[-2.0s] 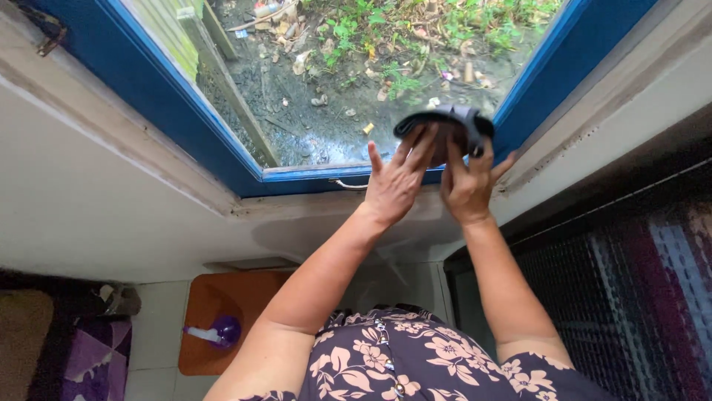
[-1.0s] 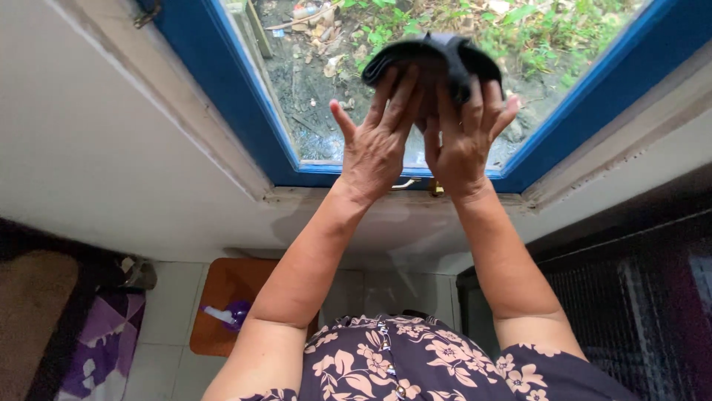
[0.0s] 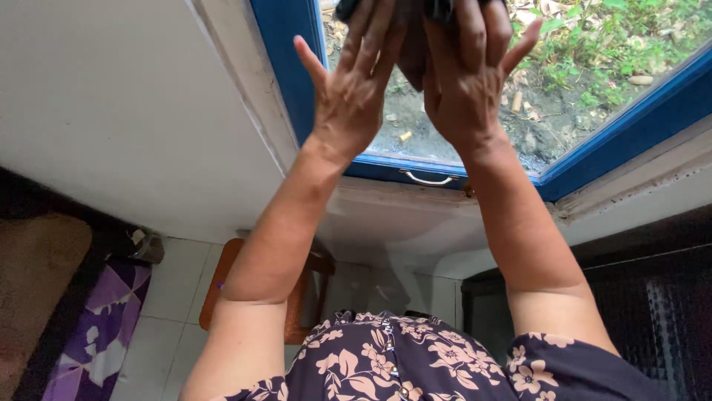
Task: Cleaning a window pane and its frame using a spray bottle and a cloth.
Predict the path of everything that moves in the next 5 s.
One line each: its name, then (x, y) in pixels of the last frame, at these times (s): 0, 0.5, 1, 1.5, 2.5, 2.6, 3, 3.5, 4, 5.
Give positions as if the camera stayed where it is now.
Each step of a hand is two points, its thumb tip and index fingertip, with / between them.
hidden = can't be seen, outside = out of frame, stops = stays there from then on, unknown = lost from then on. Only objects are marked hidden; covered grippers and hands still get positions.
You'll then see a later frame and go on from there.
gray cloth with black trim: (412, 17) (391, 51) (388, 139) (390, 150) (409, 33) (402, 66) (388, 136) (424, 100) (531, 27) (480, 146)
left hand: (358, 75)/(402, 27) (351, 110)/(376, 72) (367, 183)/(376, 161) (370, 192)/(377, 172) (359, 108)/(392, 61) (358, 130)/(385, 91) (365, 185)/(375, 158) (386, 157)/(409, 116) (445, 52)/(516, 11) (431, 184)/(463, 158)
right hand: (428, 56)/(421, 17) (405, 94)/(400, 76) (401, 164)/(389, 143) (404, 172)/(390, 152) (426, 84)/(416, 62) (413, 107)/(407, 89) (400, 160)/(386, 140) (444, 131)/(431, 112) (561, 50)/outside (484, 172)/(486, 159)

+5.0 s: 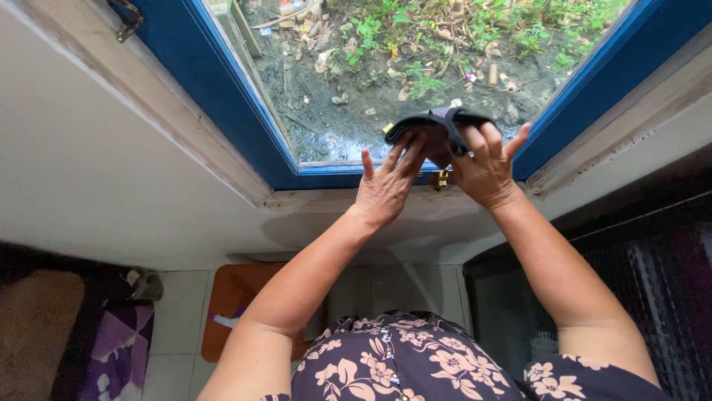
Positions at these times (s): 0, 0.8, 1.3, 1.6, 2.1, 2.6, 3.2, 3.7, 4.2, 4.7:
gray cloth with black trim: (441, 128) (549, 27) (511, 107) (486, 144) (460, 149) (386, 149) (353, 152) (360, 165) (342, 152) (286, 100)
left hand: (399, 174)/(425, 142) (469, 52)/(531, 8) (457, 148)/(489, 122) (442, 179)/(467, 153) (422, 188)/(443, 160) (362, 194)/(375, 165) (338, 192)/(334, 171) (339, 184)/(329, 178) (307, 170)/(299, 167) (233, 100)/(222, 96)
right hand: (450, 154)/(448, 140) (586, 30)/outside (517, 137)/(516, 122) (492, 163)/(490, 154) (470, 166)/(463, 158) (402, 167)/(387, 152) (362, 171)/(348, 156) (369, 180)/(361, 167) (364, 172)/(350, 160) (288, 146)/(269, 133)

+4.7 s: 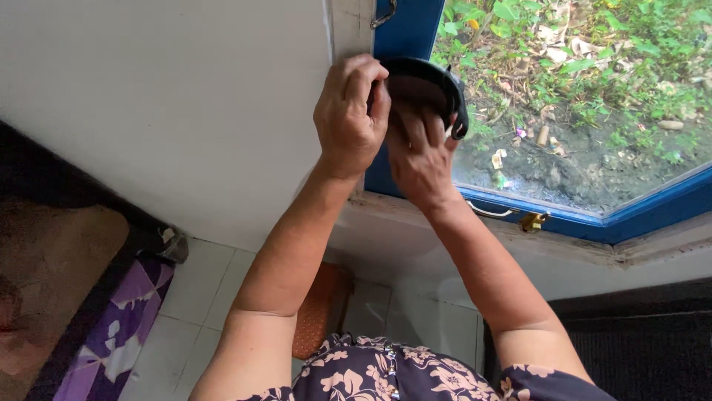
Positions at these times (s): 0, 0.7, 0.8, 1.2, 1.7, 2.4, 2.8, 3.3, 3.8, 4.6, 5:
gray cloth with black trim: (421, 94) (414, 113) (415, 114) (390, 101) (391, 60) (381, 82) (373, 127) (374, 70) (366, 158) (377, 92) (374, 153)
left hand: (380, 81)/(379, 73) (379, 136)/(385, 117) (381, 132)/(386, 114) (369, 97)/(375, 66) (362, 67)/(373, 34) (346, 68)/(350, 46) (345, 68)/(344, 64) (355, 92)/(345, 71) (352, 166)/(349, 155) (367, 155)/(373, 119) (362, 189)/(366, 162)
right hand: (393, 137)/(384, 120) (407, 137)/(413, 137) (406, 140)/(410, 141) (400, 119)/(389, 100) (378, 90)/(376, 66) (376, 110)/(370, 87) (377, 147)/(373, 125) (371, 103)/(370, 74) (371, 173)/(367, 156) (377, 124)/(382, 108) (374, 176)/(374, 164)

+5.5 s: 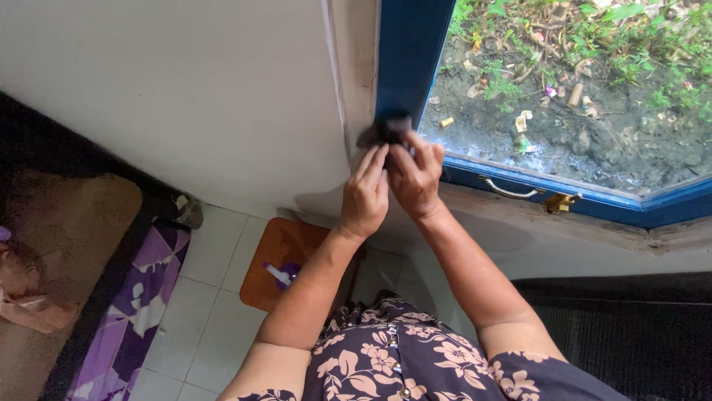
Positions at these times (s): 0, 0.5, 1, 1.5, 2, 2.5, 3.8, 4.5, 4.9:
gray cloth with black trim: (389, 134) (396, 52) (388, 149) (393, 111) (395, 62) (380, 142) (384, 167) (442, 187) (375, 174)
left hand: (382, 171)/(384, 144) (385, 115)/(389, 72) (377, 180)/(380, 158) (385, 155)/(387, 125) (383, 124)/(387, 87) (371, 175)/(374, 153) (376, 180)/(379, 166) (425, 199)/(434, 189) (364, 191)/(371, 176)
right hand: (391, 152)/(390, 145) (400, 88)/(402, 72) (389, 169)/(388, 157) (396, 136)/(397, 126) (402, 97)/(400, 83) (384, 163)/(382, 152) (390, 191)/(382, 181) (447, 207)/(437, 197) (387, 192)/(380, 178)

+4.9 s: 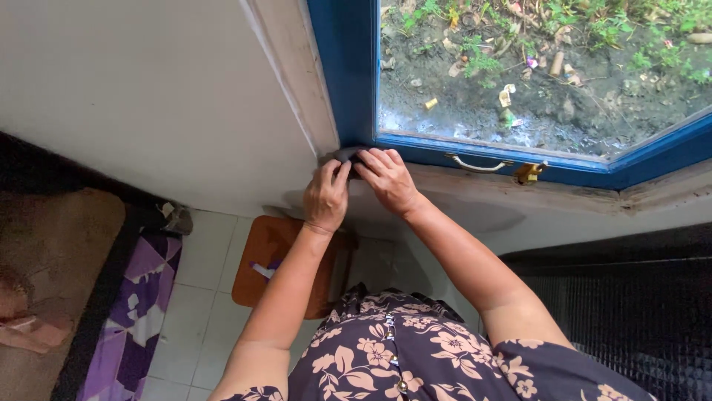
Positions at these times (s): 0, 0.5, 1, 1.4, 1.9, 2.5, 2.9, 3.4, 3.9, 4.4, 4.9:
gray cloth with black trim: (352, 158) (375, 158) (436, 171) (371, 164) (358, 156) (460, 177) (393, 169) (354, 156) (447, 171) (480, 178) (595, 206)
left hand: (343, 177)/(348, 161) (369, 172)/(374, 163) (427, 184)/(434, 174) (359, 184)/(364, 174) (356, 173)/(359, 159) (447, 188)/(454, 178) (381, 189)/(387, 180) (352, 173)/(354, 160) (436, 188)/(444, 174) (466, 194)/(476, 183) (575, 225)/(586, 215)
right hand: (366, 176)/(357, 163) (388, 180)/(380, 166) (449, 191)/(442, 176) (382, 185)/(371, 172) (374, 177)/(365, 161) (469, 198)/(464, 181) (401, 190)/(395, 176) (369, 179)/(360, 161) (456, 195)/(453, 177) (487, 197)/(484, 184) (597, 227)/(599, 215)

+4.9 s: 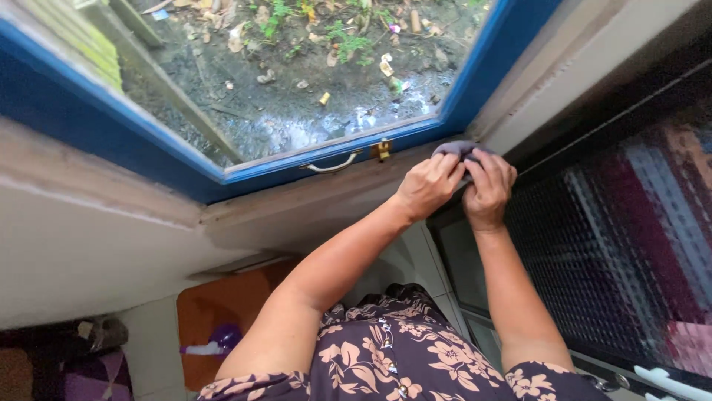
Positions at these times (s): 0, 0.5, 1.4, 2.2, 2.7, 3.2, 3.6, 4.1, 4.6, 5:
gray cloth with black trim: (461, 154) (446, 146) (436, 138) (393, 149) (430, 141) (392, 153) (437, 144) (397, 154) (438, 142) (399, 149)
left hand: (453, 177)/(458, 165) (436, 161)/(434, 158) (431, 158)/(429, 152) (388, 168)/(385, 163) (419, 157)/(416, 154) (384, 173)/(382, 168) (426, 161)/(425, 158) (388, 171)/(387, 170) (425, 159)/(423, 156) (391, 168)/(389, 165)
right hand: (472, 171)/(467, 160) (451, 161)/(449, 147) (443, 156)/(444, 143) (403, 168)/(398, 155) (433, 159)/(435, 144) (402, 172)/(397, 157) (442, 162)/(442, 148) (404, 173)/(402, 158) (439, 160)/(440, 147) (406, 169)/(403, 154)

